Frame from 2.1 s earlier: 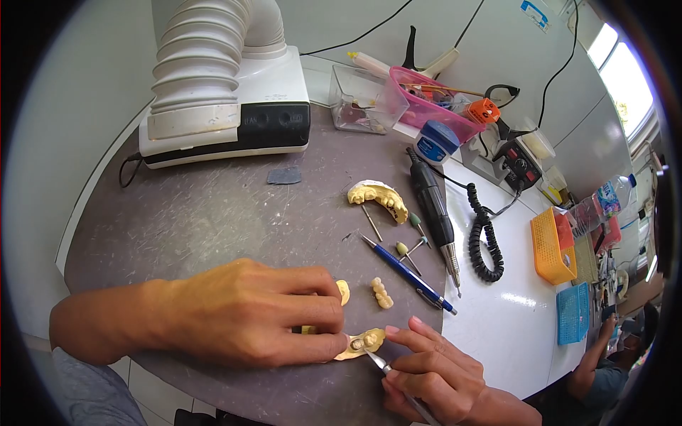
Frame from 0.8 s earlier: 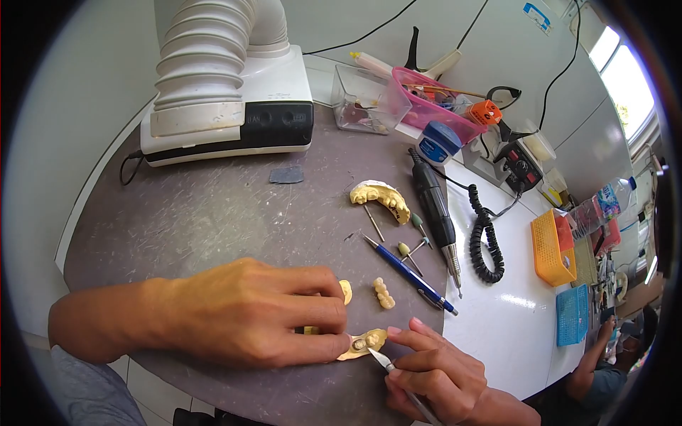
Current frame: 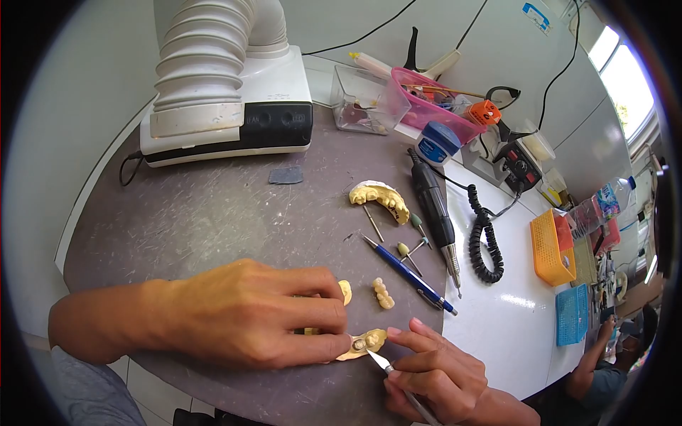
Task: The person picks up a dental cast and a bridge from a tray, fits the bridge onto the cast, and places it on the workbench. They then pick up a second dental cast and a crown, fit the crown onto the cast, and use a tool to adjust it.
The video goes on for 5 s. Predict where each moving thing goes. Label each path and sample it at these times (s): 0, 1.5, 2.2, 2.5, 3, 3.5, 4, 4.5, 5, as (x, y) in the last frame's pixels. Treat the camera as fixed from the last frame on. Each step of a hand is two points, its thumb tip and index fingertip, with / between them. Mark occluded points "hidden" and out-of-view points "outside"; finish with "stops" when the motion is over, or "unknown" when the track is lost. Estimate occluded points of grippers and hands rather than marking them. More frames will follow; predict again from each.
metal scalpel: (405, 391) (400, 386) (401, 389) (428, 385) (420, 392) (404, 400) (397, 396) stops
right hand: (387, 377)/(404, 381) (384, 377)/(400, 380) (384, 378)/(401, 382) (401, 375)/(416, 371) (389, 377)/(405, 375) (385, 387)/(404, 391) (374, 389)/(394, 390) (374, 390)/(395, 389) (380, 384)/(402, 390)

